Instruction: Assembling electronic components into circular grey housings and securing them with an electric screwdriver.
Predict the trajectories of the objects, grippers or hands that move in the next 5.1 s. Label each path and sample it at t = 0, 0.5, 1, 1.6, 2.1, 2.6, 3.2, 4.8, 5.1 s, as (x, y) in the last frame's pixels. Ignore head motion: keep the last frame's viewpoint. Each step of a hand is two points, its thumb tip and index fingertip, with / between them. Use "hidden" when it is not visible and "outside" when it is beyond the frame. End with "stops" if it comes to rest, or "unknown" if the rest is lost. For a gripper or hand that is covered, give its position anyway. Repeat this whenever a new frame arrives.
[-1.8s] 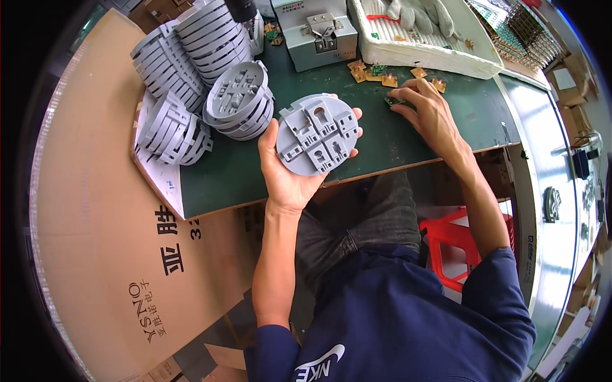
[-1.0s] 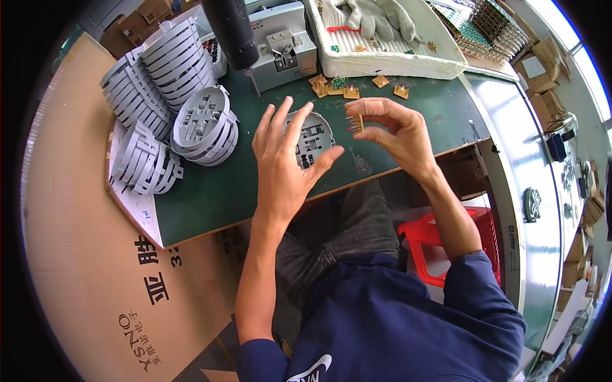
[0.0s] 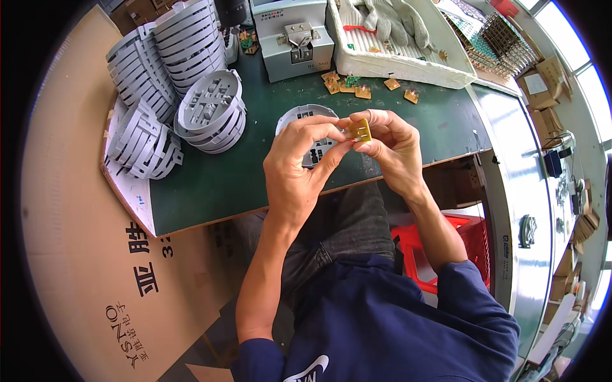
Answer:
small green and tan circuit board: (361, 131) (358, 132) (357, 136) (335, 139) (326, 113) (301, 114) stops
black electric screwdriver: (232, 11) (232, 11) (232, 11) (232, 11) (232, 11) (232, 11) (232, 11) (312, 40) (299, 41)
left hand: (348, 145)/(342, 134) (343, 145)/(336, 137) (344, 148)/(334, 139) (327, 150)/(318, 143) (326, 156)/(288, 118) (336, 158)/(292, 111) (339, 154)/(296, 117) unknown
right hand: (357, 148)/(352, 115) (350, 148)/(349, 115) (352, 155)/(350, 117) (333, 155)/(335, 123) (328, 128)/(327, 102) (313, 117)/(306, 100) (303, 72)/(304, 39) (281, 30)/(295, 35) (267, 42)/(282, 42)

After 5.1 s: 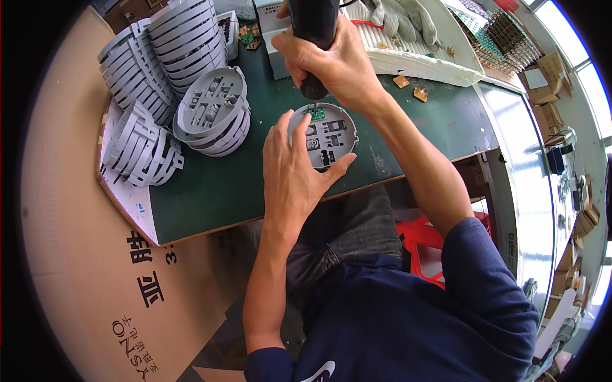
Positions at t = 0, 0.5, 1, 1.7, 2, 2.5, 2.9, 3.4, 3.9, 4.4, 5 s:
round grey plastic housing: (323, 136) (320, 141) (320, 141) (508, 120) (515, 155) (547, 205) stops
round grey plastic housing: (212, 100) (212, 100) (212, 93) (267, 134) (268, 132) (256, 143) (259, 145) (270, 153) (315, 136) (308, 131) (308, 131)
small green and tan circuit board: (358, 79) (358, 79) (358, 79) (358, 79) (358, 79) (362, 81) (376, 100) (388, 105) (376, 126) (342, 140) (341, 142)
black electric screwdriver: (314, 38) (308, 19) outside stops
left hand: (347, 156)/(304, 116) (342, 161)/(292, 115) (246, 111)/(199, 70) (193, 136)/(274, 92) (199, 130)/(280, 92) (190, 143)/(268, 106) (190, 149)/(269, 109) (203, 158)/(283, 114) (351, 155)/(332, 118) (331, 143)/(333, 135) (327, 141)/(335, 130)
right hand: (275, 38)/(290, 38) (270, 20)/(283, 29) (292, 76)/(298, 25) (517, 116)/(519, 118) (525, 152)/(535, 151) (362, 90)/(364, 68) (367, 98)/(373, 81) (382, 105)/(384, 90) (374, 127)/(369, 116) (343, 155)/(343, 127) (350, 141)/(349, 130)

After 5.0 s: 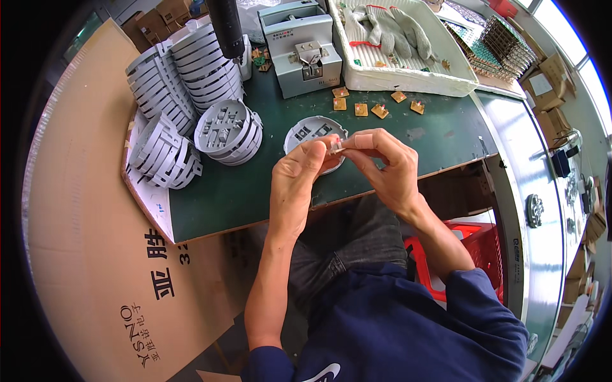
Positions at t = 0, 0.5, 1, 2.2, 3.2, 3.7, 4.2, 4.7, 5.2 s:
small green and tan circuit board: (337, 148) (334, 164) (357, 153) (352, 156) (303, 131) stops
black electric screwdriver: (226, 27) (226, 27) (226, 27) (226, 27) (226, 27) (226, 27) (226, 27) (226, 27) (242, 25)
left hand: (328, 150)/(336, 141) (328, 156)/(327, 152) (342, 162)/(339, 150) (337, 170)/(334, 158) (331, 175)/(291, 125) (339, 174)/(296, 131) stops
right hand: (351, 151)/(349, 141) (349, 170)/(325, 141) (355, 166)/(346, 135) (351, 170)/(341, 143) (316, 133)/(305, 119) (324, 138)/(317, 128) stops

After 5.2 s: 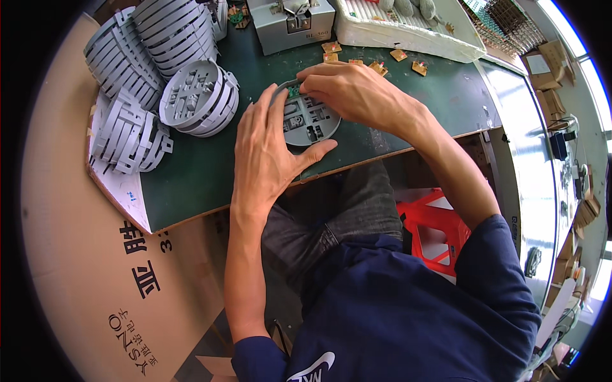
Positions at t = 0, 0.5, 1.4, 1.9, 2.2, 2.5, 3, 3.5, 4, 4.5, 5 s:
round grey plastic housing: (306, 114) (313, 111) (310, 106) (308, 108) (305, 108) (305, 105) (306, 109) (304, 115) (358, 136) (539, 152) (552, 212)
round grey plastic housing: (191, 93) (191, 93) (191, 93) (191, 93) (191, 93) (191, 93) (191, 93) (199, 87) (218, 99) (292, 123) (304, 123)
black electric screwdriver: outside outside outside (303, 2) (284, 12) (282, 16) outside outside stops
left hand: (329, 140)/(283, 94) (330, 143)/(286, 94) (329, 142)/(284, 95) (331, 143)/(284, 94) (331, 144)/(284, 94) (328, 140)/(287, 94) (325, 139)/(284, 92) (223, 93)/(181, 80) (253, 119)/(197, 65) (311, 157)/(269, 73) (328, 153)/(282, 90)

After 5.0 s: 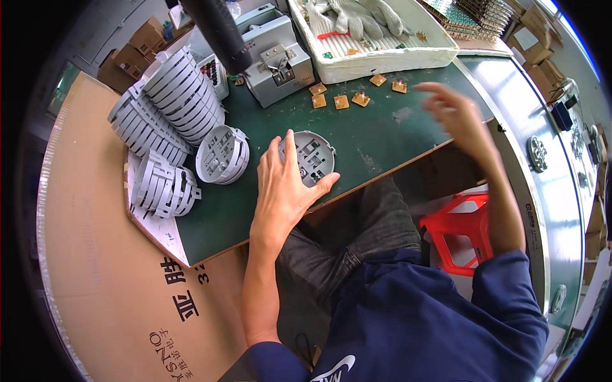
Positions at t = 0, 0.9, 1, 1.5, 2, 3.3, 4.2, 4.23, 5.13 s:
round grey plastic housing: (308, 159) (257, 179) (258, 176) (307, 152) stops
small green and tan circuit board: (361, 98) (375, 84) (371, 90) (346, 132) (330, 139) (308, 126) (294, 132) stops
left hand: (334, 180)/(287, 132) (204, 184)/(263, 139) (211, 181)/(270, 138) (342, 151)/(319, 122) (326, 144)/(320, 131) (329, 164)/(280, 137) (339, 164)/(287, 137) (339, 165)/(287, 137) (335, 165)/(281, 135)
right hand: (434, 103)/(425, 85) (391, 80)/(378, 79) (392, 80)/(375, 79) (353, 143)/(337, 89) (336, 155)/(319, 123) (324, 132)/(309, 114) (311, 134)/(294, 122) (309, 134)/(295, 120) (304, 135)/(298, 121)

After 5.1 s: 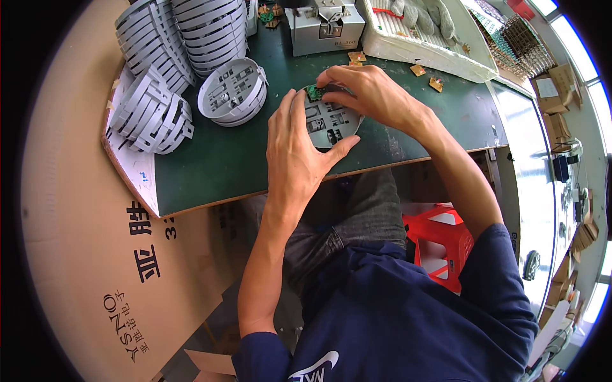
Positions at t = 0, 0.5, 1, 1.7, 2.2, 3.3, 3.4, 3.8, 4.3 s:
black electric screwdriver: (296, 4) outside outside outside (338, 14) (339, 24) (339, 25) (348, 26) (345, 27)
left hand: (351, 138)/(302, 91) (352, 137)/(307, 94) (354, 138)/(309, 96) (351, 142)/(308, 102) (351, 141)/(309, 101) (349, 139)/(309, 93) (349, 139)/(310, 93) stops
right hand: (326, 98)/(322, 82) (324, 99)/(320, 86) outside outside outside outside outside outside outside

